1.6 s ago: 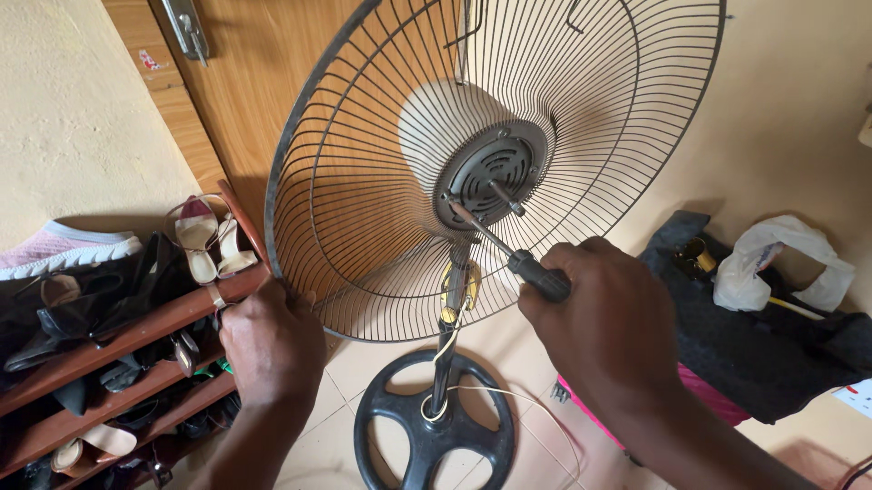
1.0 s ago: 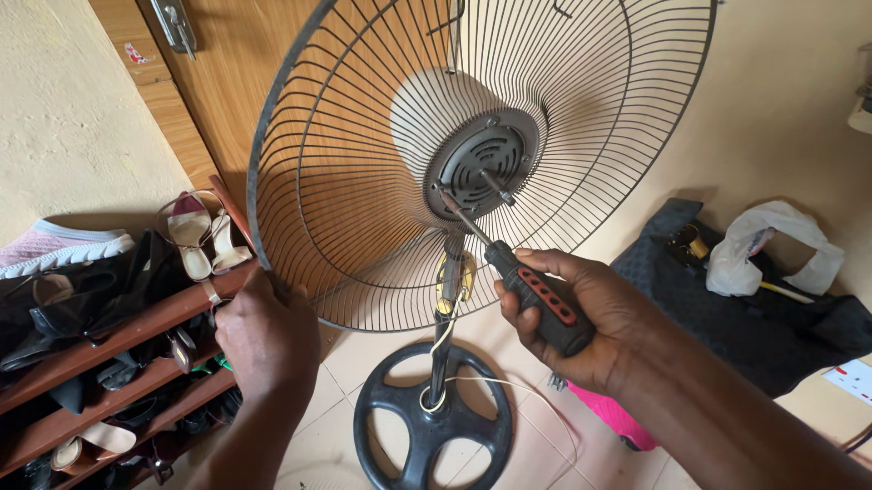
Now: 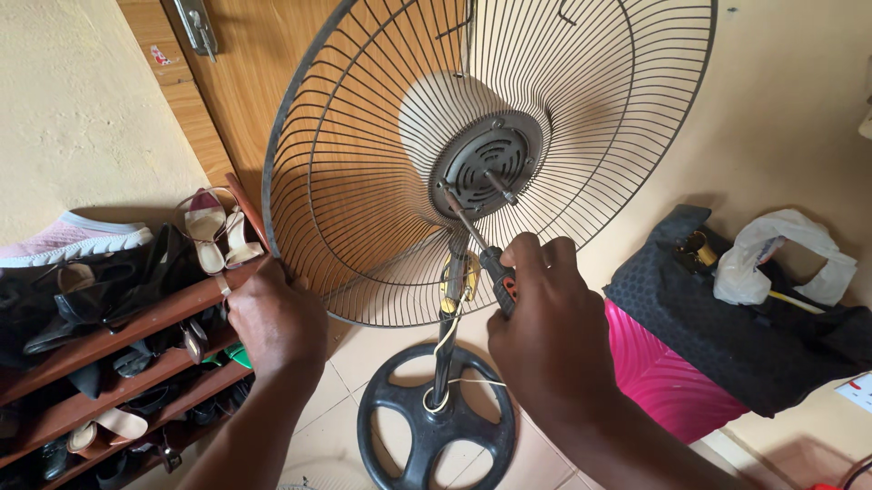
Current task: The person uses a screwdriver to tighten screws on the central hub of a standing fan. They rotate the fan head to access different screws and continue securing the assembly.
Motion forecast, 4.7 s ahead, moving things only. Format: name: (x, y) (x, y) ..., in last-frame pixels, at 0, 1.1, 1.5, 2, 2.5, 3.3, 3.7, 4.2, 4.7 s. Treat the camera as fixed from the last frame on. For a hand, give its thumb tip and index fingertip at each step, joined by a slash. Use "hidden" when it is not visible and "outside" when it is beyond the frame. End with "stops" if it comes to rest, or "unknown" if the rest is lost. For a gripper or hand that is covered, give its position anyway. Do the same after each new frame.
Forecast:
left hand: (300, 275)/(293, 280) (302, 274)/(298, 283) (303, 274)/(298, 285) (307, 281)/(301, 287) (427, 186)/(452, 215) (288, 227)/(274, 224) (302, 253)/(280, 257) (294, 265)/(297, 244) (288, 257)/(278, 246)
right hand: (501, 316)/(511, 258) (496, 305)/(510, 278) (505, 281)/(524, 277) (530, 250)/(500, 266) (490, 253)/(483, 256) (478, 274)/(486, 298) (484, 310)/(506, 274) (496, 287)/(504, 288) (490, 291)/(499, 275)

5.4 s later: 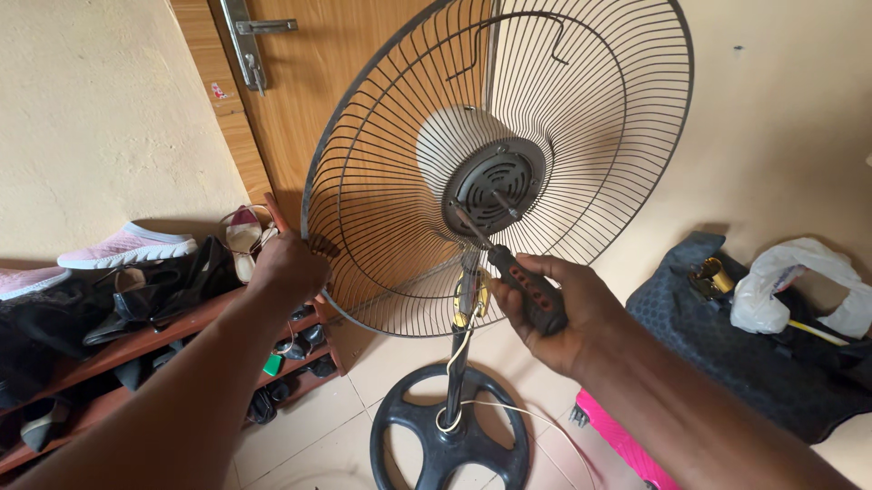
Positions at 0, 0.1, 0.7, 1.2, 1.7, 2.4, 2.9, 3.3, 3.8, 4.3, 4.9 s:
black and red screwdriver: (503, 261) (505, 266) (505, 259) (496, 265) (503, 263) (510, 271) (510, 267) (513, 274) (499, 272) (502, 269) (495, 279)
standing fan head with wire guard: (495, 188) (497, 188) (499, 188) (498, 188) (497, 188) (498, 190) (503, 189) (514, 192) (503, 170) (498, 182) (500, 187)
left hand: (319, 269)/(312, 266) (320, 267)/(311, 263) (323, 267)/(308, 254) (324, 272)/(316, 263) (323, 272)/(330, 256) (320, 273)/(329, 260) (336, 103)/(333, 121) (436, 27)/(449, 44) (396, 40)/(368, 99) (395, 105)/(376, 106) (378, 107)/(383, 101)
right hand: (525, 261)/(514, 277) (513, 259)/(512, 280) (509, 278)/(529, 298) (485, 296)/(502, 287) (511, 299)/(525, 278) (502, 309)/(518, 294) (513, 294)/(521, 301) (513, 291)/(519, 303) (507, 298)/(525, 286) (506, 306)/(525, 287) (517, 279)/(504, 298)

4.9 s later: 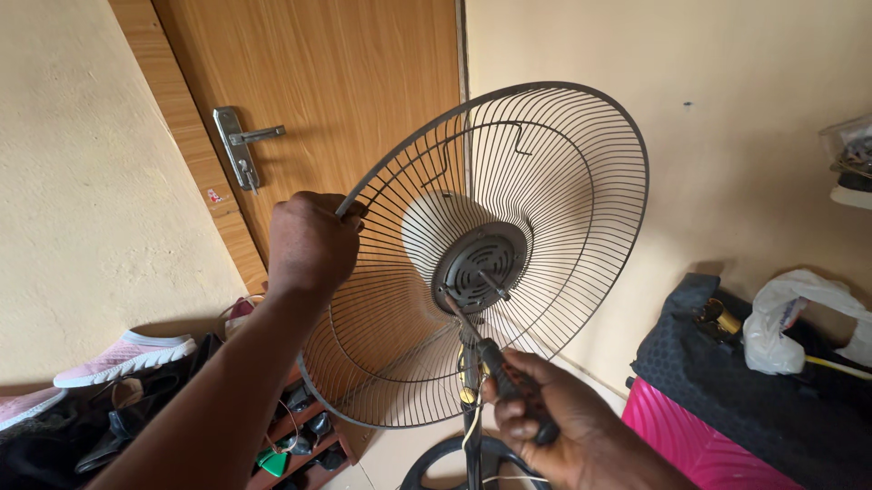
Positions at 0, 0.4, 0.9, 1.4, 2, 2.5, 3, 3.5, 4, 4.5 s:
black and red screwdriver: (490, 355) (491, 351) (497, 348) (507, 363) (508, 337) (504, 344) (505, 351) (505, 347) (493, 356) (504, 340)
right hand: (511, 353)/(502, 373) (499, 398)/(517, 362) (501, 373)/(521, 358) (511, 385)/(524, 398) (532, 383)/(546, 331) (520, 381)/(540, 394) (512, 379)/(521, 371) (520, 380)/(548, 378) (514, 350)/(496, 375) (532, 385)/(537, 359)

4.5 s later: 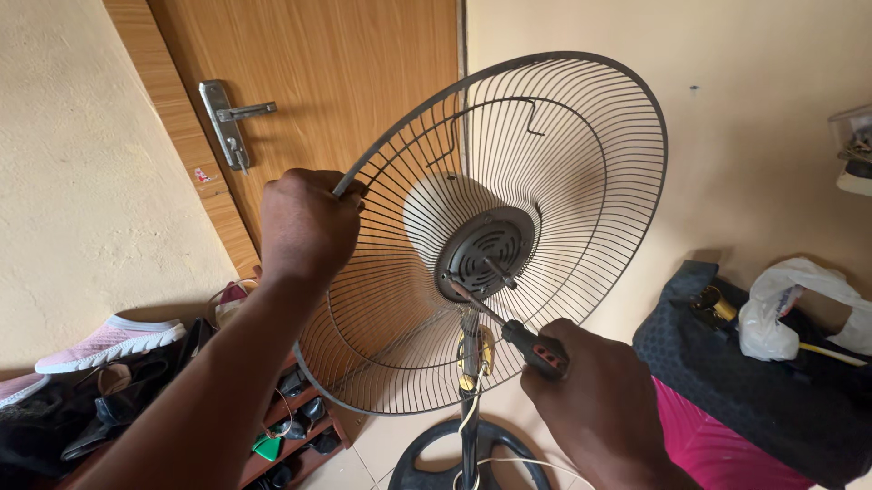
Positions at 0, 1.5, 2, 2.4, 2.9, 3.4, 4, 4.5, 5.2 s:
black and red screwdriver: (508, 328) (515, 333) (509, 336) (516, 343) (519, 322) (514, 337) (512, 332) (509, 346) (523, 327)
right hand: (536, 374)/(542, 347) (537, 375)/(553, 351) (522, 361)/(547, 340) (535, 341)/(534, 363) (534, 352)/(559, 339) (538, 339)/(529, 359) (525, 371)/(550, 346) (537, 344)/(527, 370) (549, 361)/(560, 327)

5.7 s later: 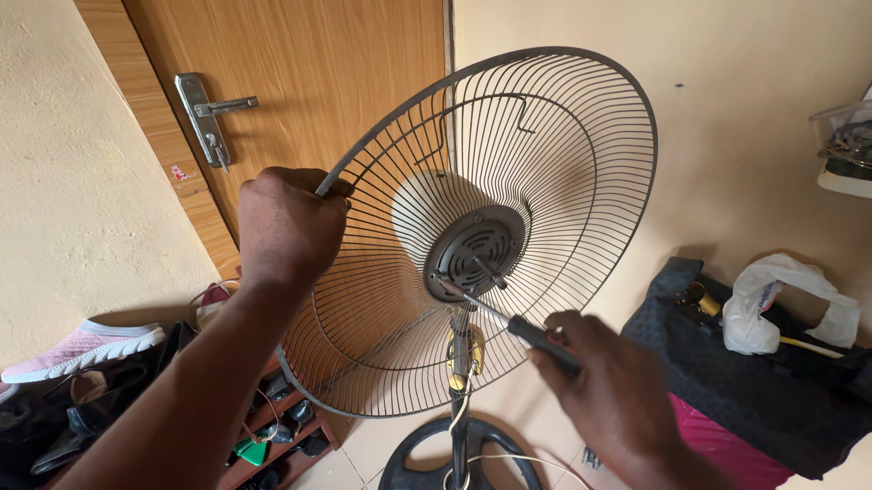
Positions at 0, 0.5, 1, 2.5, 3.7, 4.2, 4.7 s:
black and red screwdriver: (511, 323) (507, 339) (505, 328) (513, 337) (506, 343) (510, 324) (511, 326)
right hand: (529, 352)/(551, 322) (533, 329)/(532, 362) (526, 367)/(549, 351) (527, 369)/(530, 375) (534, 341)/(528, 364) (536, 366)/(550, 359) (532, 363)/(556, 333)

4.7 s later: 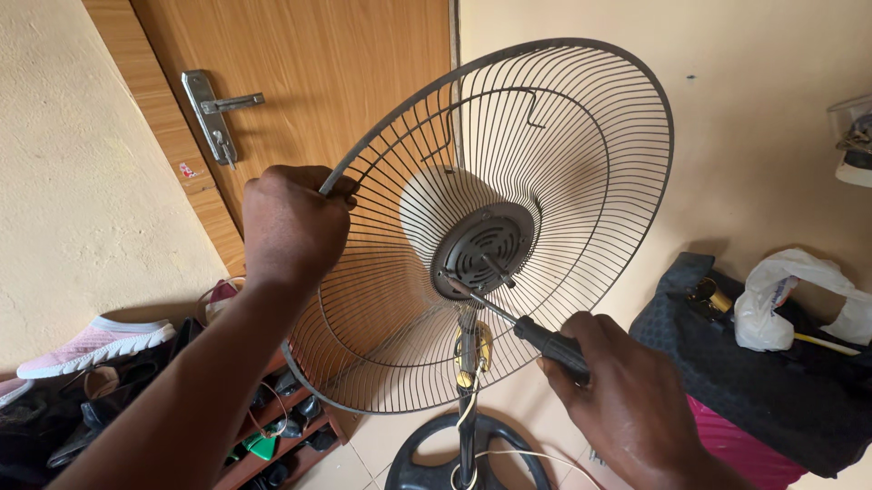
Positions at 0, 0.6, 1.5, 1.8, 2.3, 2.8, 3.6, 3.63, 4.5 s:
black and red screwdriver: (520, 325) (499, 339) (507, 331) (509, 339) (518, 325) (506, 339) (509, 327) (509, 326) (521, 335)
right hand: (543, 363)/(567, 332) (524, 347)/(519, 367) (515, 356)/(553, 358) (536, 335)/(527, 359) (536, 364)/(550, 344) (511, 365)/(537, 386) (542, 369)/(550, 353) (542, 369)/(552, 352) (555, 326)/(546, 355)

